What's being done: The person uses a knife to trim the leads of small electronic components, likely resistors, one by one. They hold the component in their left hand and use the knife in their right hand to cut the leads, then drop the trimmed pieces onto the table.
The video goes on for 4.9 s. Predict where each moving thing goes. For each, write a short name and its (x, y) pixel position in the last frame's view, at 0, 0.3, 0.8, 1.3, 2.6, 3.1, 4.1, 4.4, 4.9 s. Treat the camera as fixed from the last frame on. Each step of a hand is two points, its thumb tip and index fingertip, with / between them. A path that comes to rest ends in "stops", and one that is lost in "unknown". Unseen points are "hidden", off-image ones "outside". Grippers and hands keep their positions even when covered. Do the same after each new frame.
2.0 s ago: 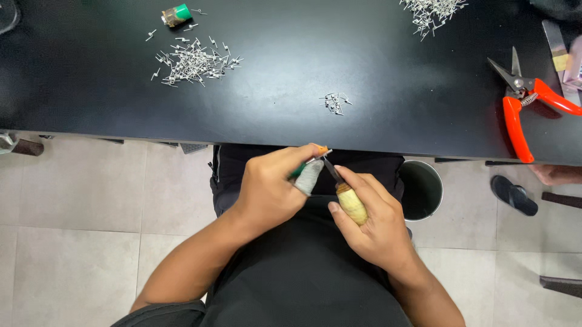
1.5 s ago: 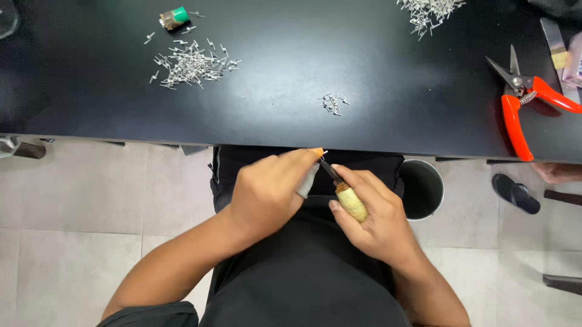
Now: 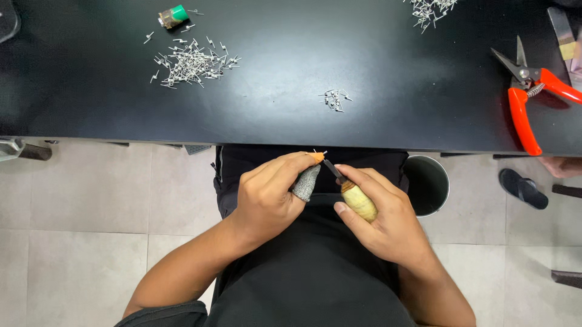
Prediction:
small knife with yellowish wrapped handle: (352, 193) (351, 194) (348, 198) (363, 219) (410, 106) (370, 75) (359, 181) (350, 189) (346, 189)
tiny silver metal component with leads: (321, 153) (315, 159) (318, 161) (309, 222) hidden hidden hidden hidden hidden
left hand: (306, 163)/(320, 158) (315, 172)/(307, 151) (315, 166)/(311, 158) (298, 234)/(299, 223) (212, 76)/(187, 55) (244, 115)/(231, 84) (315, 157)/(322, 145) (318, 162)/(322, 147) (312, 156)/(321, 145)
right hand: (337, 206)/(337, 167) (339, 205)/(336, 170) (344, 198)/(342, 168) (365, 214)/(356, 204) (382, 113)/(396, 88) (352, 93)/(356, 67) (341, 194)/(359, 142) (329, 198)/(337, 160) (332, 199)/(334, 163)

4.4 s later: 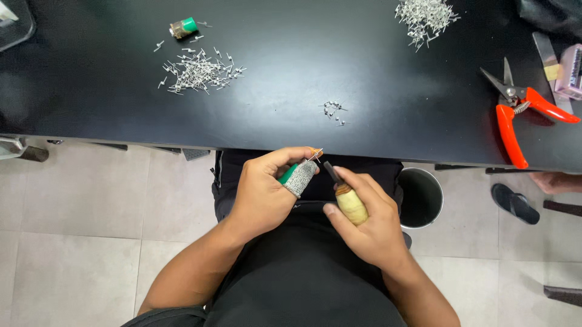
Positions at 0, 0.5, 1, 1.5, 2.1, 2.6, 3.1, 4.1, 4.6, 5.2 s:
small knife with yellowish wrapped handle: (346, 195) (343, 195) (342, 195) (342, 199) (342, 195) (344, 196) (346, 195) (341, 199) (349, 207) (351, 234)
tiny silver metal component with leads: (316, 155) (317, 158) (318, 159) (321, 159) (319, 153) (323, 161) (311, 155) (315, 163) (316, 181) (308, 244)
left hand: (317, 169)/(321, 154) (311, 163)/(320, 153) (310, 172)/(321, 162) (294, 171)/(314, 156) (316, 160)/(324, 149) (319, 171)/(326, 156) (309, 166)/(309, 153) (310, 169)/(315, 164) (304, 188)/(308, 177) (301, 250)/(298, 246)
right hand: (327, 204)/(335, 168) (330, 205)/(332, 170) (330, 203)/(330, 170) (330, 208)/(334, 173) (331, 206)/(333, 170) (330, 206)/(333, 172) (335, 206)/(335, 170) (330, 207)/(330, 173) (345, 207)/(339, 180) (363, 219)/(342, 224)

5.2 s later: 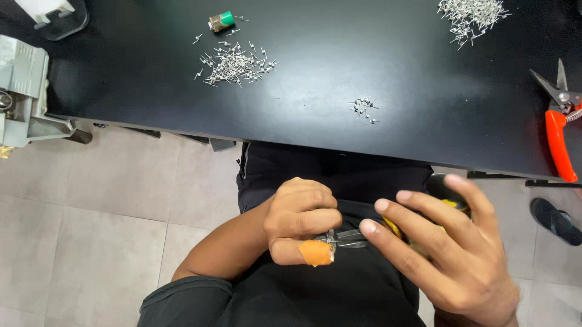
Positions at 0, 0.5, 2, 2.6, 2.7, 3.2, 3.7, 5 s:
small knife with yellowish wrapped handle: (377, 236) (373, 234) (380, 236) (379, 234) (385, 230) (382, 197) (362, 197) (360, 203)
tiny silver metal component with leads: (332, 242) (331, 238) (334, 237) (332, 237) (331, 236) (350, 154) (349, 151) (347, 163)
left hand: (325, 247)/(322, 243) (327, 236)/(322, 236) (330, 236)/(325, 238) (326, 239)/(320, 242) (319, 242)/(316, 239) (328, 156)/(344, 161) (344, 162)/(354, 153) (335, 172)/(353, 164)
right hand: (391, 222)/(368, 224) (378, 228)/(364, 221) (382, 229)/(374, 219) (380, 231)/(373, 219) (389, 232)/(378, 215) (364, 208)/(374, 171) (345, 207)/(353, 168) (346, 212)/(351, 178)

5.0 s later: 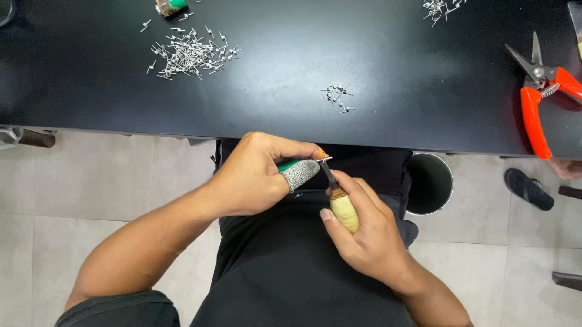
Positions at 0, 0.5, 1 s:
left hand: (311, 170)/(330, 160) (290, 166)/(320, 156) (284, 169)/(319, 162)

